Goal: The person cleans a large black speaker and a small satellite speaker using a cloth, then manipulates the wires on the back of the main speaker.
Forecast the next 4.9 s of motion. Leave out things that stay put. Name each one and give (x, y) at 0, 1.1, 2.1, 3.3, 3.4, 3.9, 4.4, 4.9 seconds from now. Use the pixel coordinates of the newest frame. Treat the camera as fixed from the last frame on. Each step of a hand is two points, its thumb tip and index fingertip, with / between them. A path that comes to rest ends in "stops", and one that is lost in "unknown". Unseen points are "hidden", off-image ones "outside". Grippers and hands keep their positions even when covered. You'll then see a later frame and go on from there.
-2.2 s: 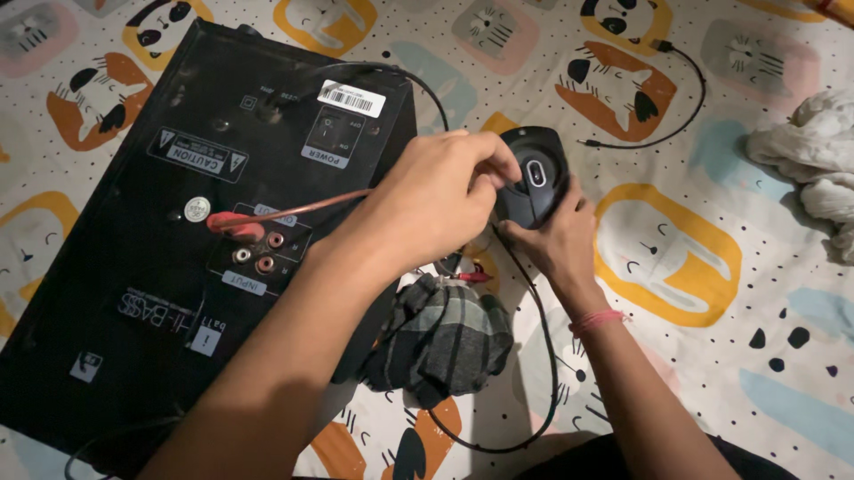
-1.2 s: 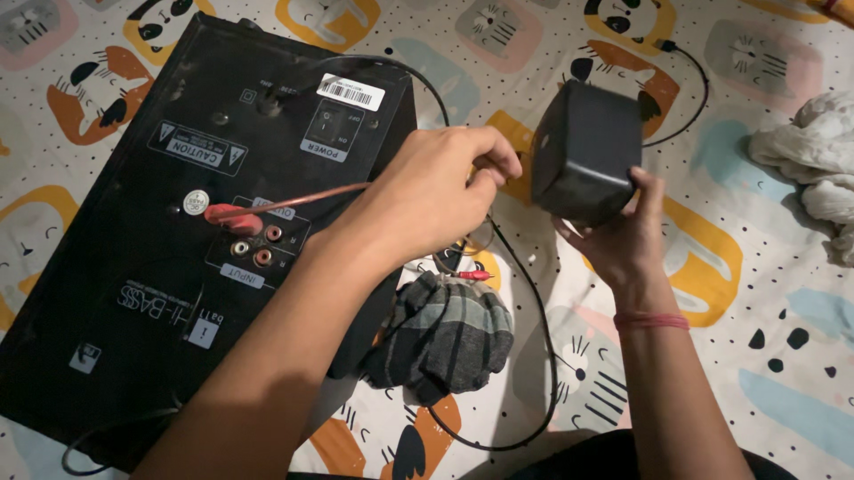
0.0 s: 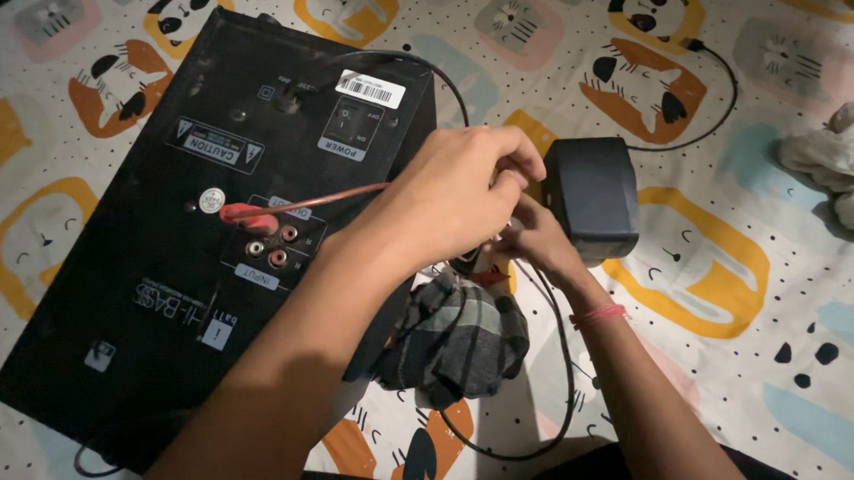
thin speaker wire with red plug: (507, 248) (487, 258) (498, 250) (480, 257) (479, 257) (489, 252) (521, 195) (554, 167)
black power cord: (564, 340) (564, 340) (564, 340) (559, 337) (558, 335) (543, 321) stops
right hand: (496, 214)/(488, 198) (506, 269)/(507, 247) (521, 233)/(517, 233) (468, 277)/(477, 247) (469, 281)/(474, 258) (501, 217)/(481, 210) (548, 166)/(534, 177) (625, 128)/(609, 129)

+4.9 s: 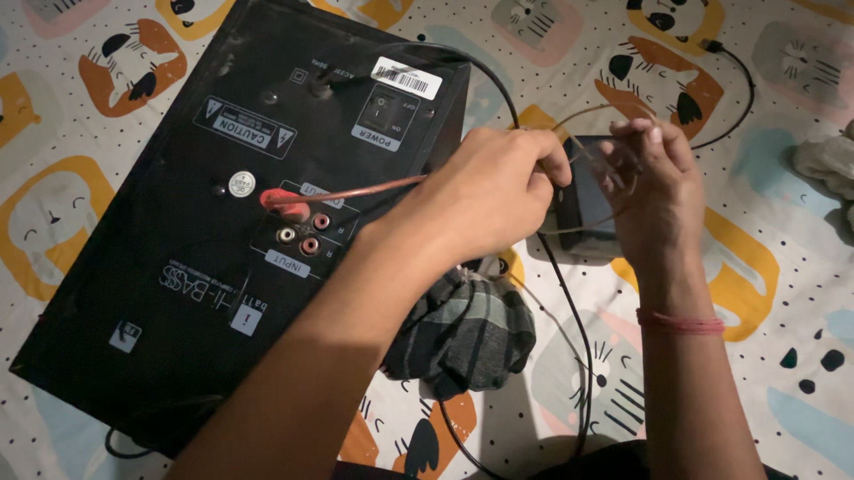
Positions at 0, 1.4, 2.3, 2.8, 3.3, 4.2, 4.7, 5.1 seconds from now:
thin speaker wire with red plug: (607, 167) (608, 210) (590, 201) (639, 223) (582, 218) (567, 190) (524, 275) (544, 274)
right hand: (656, 132)/(639, 132) (517, 214)/(521, 186) (625, 133)/(601, 127) (679, 171)/(666, 161) (600, 178)/(593, 166) (581, 167)/(575, 155) (522, 266)/(510, 257) (583, 187)/(595, 177)

